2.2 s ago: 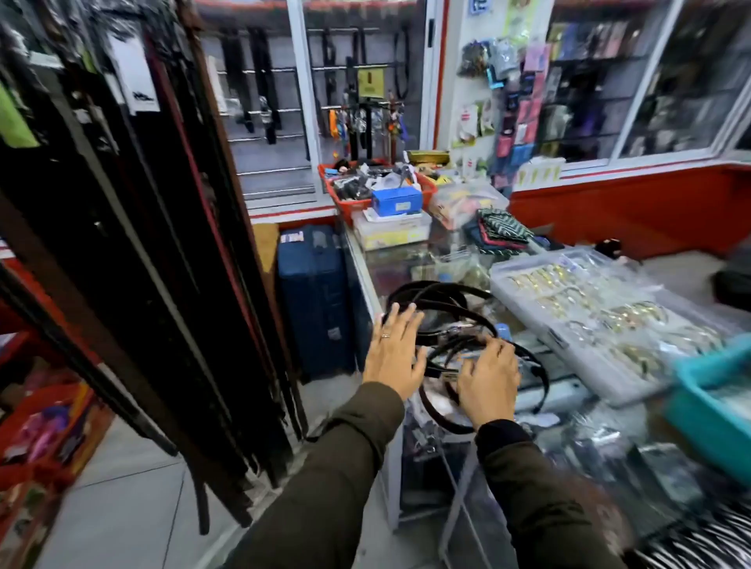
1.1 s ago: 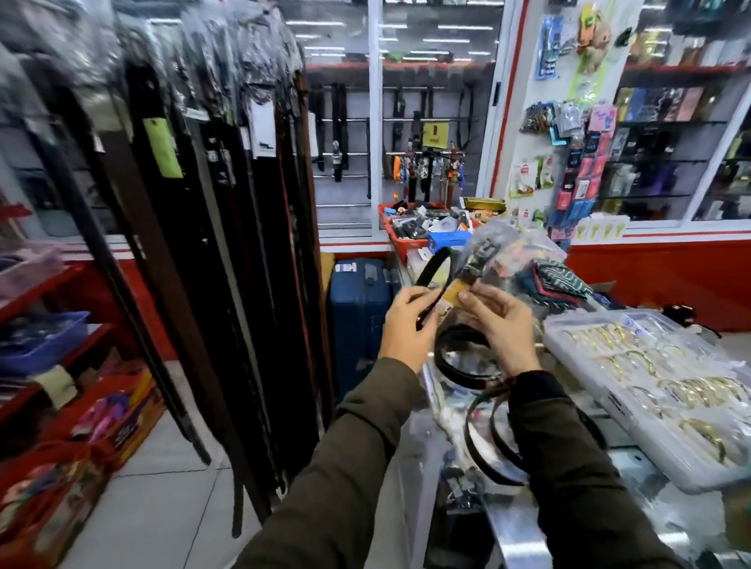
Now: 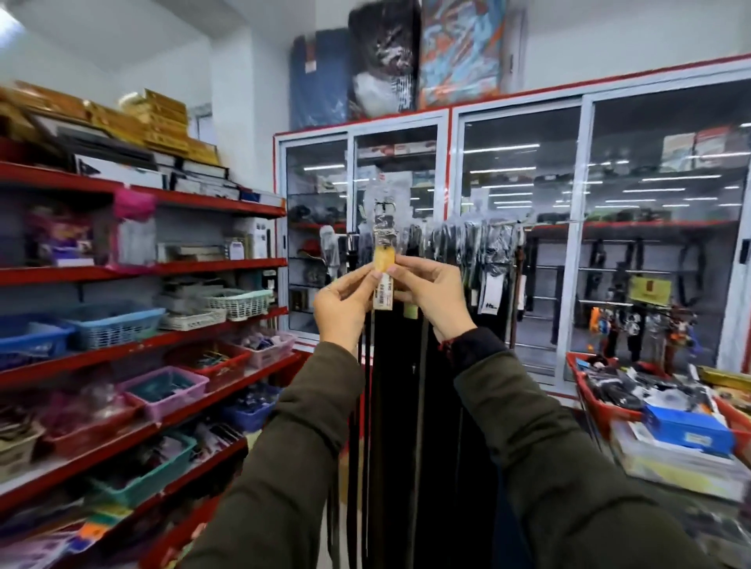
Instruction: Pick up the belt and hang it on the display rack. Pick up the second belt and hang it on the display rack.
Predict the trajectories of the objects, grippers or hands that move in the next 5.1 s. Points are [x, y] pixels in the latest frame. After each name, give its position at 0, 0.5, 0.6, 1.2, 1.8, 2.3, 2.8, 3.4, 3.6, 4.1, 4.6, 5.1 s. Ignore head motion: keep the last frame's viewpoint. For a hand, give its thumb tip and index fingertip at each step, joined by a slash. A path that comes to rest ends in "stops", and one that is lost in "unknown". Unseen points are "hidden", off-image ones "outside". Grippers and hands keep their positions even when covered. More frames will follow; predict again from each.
dark leather belt with yellow barcode tag: [383, 358] [361, 339] [363, 338] [382, 400] stops
dark brown belt with yellow and white tag: outside outside outside outside outside outside outside outside outside [494, 504] [382, 398] [364, 376]
left hand: [378, 275]/[374, 269] [354, 259]/[354, 257] [357, 262]/[357, 261] [377, 292]/[364, 270] [483, 478]/[479, 440] outside outside outside outside/[634, 558] [481, 415]/[477, 396] [377, 295]/[372, 289] [356, 276]/[351, 268]
right hand: [390, 271]/[389, 261] [368, 256]/[367, 255] [370, 258]/[369, 258] [410, 293]/[409, 278] [522, 482]/[540, 453] outside outside outside outside/[685, 563] [503, 456]/[501, 433] [390, 292]/[394, 282] [370, 275]/[375, 262]

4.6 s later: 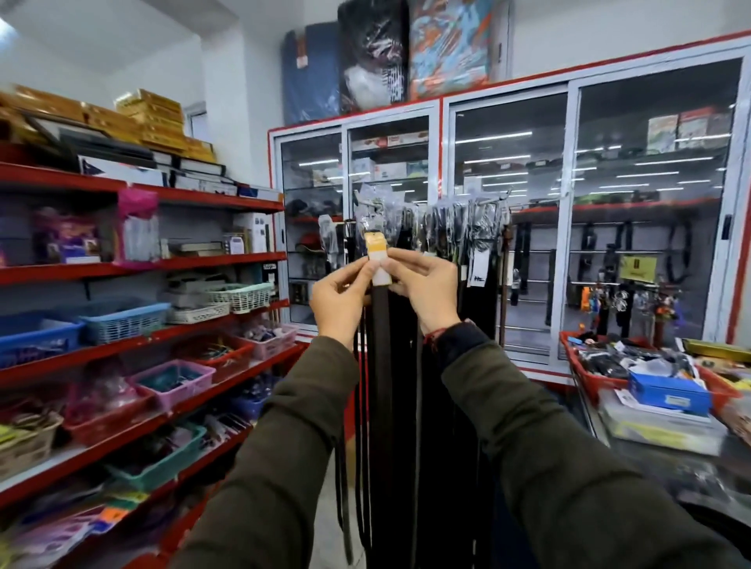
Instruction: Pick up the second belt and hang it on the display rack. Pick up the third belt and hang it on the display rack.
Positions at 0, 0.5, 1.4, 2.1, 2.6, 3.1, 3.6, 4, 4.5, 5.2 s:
dark brown belt with yellow and white tag: [381, 358] [365, 340] [379, 334] stops
black belt with plastic-wrapped buckle: [718, 526] [718, 526] [718, 526] [718, 526] [727, 545] [655, 537] [585, 509] [532, 411] [515, 318] [521, 323]
left hand: [374, 267]/[369, 263] [354, 251]/[349, 245] [376, 297]/[368, 275] [582, 494]/[576, 453] outside outside/[702, 562] [566, 479]/[562, 464] [516, 352]/[513, 339] [503, 244]/[496, 239] [503, 249]/[496, 246]
right hand: [385, 264]/[388, 256] [366, 250]/[371, 239] [411, 296]/[405, 282] [649, 543]/[717, 549] outside outside [588, 478]/[590, 455] [536, 353]/[534, 344] [522, 244]/[519, 239] [518, 248]/[514, 249]

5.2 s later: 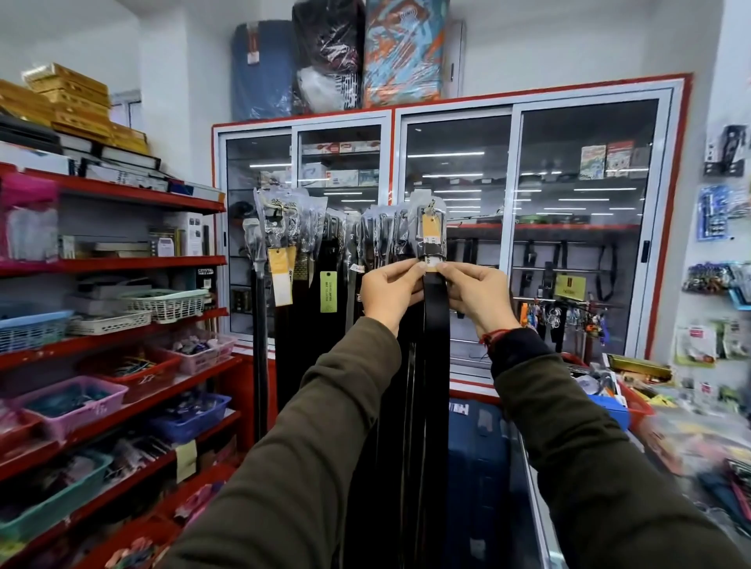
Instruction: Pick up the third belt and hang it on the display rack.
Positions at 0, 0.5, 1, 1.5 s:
black belt with plastic-wrapped buckle: [435, 352] [407, 339] stops
left hand: [424, 267]/[419, 263] [415, 288]/[412, 238] [381, 280]/[381, 237] [269, 281]/[264, 239]
right hand: [440, 266]/[437, 266] [432, 278]/[436, 236] [410, 275]/[414, 234] [290, 277]/[290, 238]

